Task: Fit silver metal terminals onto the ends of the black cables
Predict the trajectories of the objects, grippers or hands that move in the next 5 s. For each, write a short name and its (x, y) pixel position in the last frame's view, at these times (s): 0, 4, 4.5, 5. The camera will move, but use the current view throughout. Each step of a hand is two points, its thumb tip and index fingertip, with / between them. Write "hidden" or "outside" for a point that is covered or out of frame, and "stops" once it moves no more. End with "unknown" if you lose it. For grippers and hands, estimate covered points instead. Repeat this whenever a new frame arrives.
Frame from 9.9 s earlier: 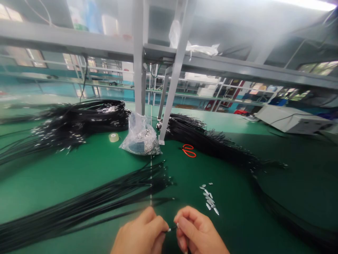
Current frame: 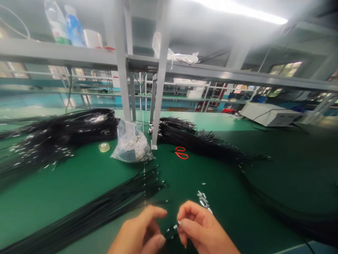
black cable: hidden (146, 204) (146, 204) (126, 207)
right hand: (176, 220)/(178, 223) (173, 217)/(179, 231) unknown

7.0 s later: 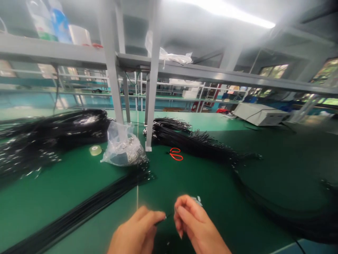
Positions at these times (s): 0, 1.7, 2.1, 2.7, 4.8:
right hand: (179, 204)/(177, 209) (184, 200)/(181, 206) (193, 192)/(190, 193) (172, 214)/(174, 214) unknown

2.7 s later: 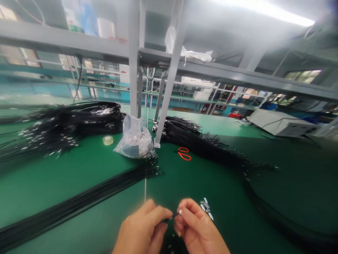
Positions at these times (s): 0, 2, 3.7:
left hand: (158, 223)/(173, 219) (119, 197)/(124, 193) unknown

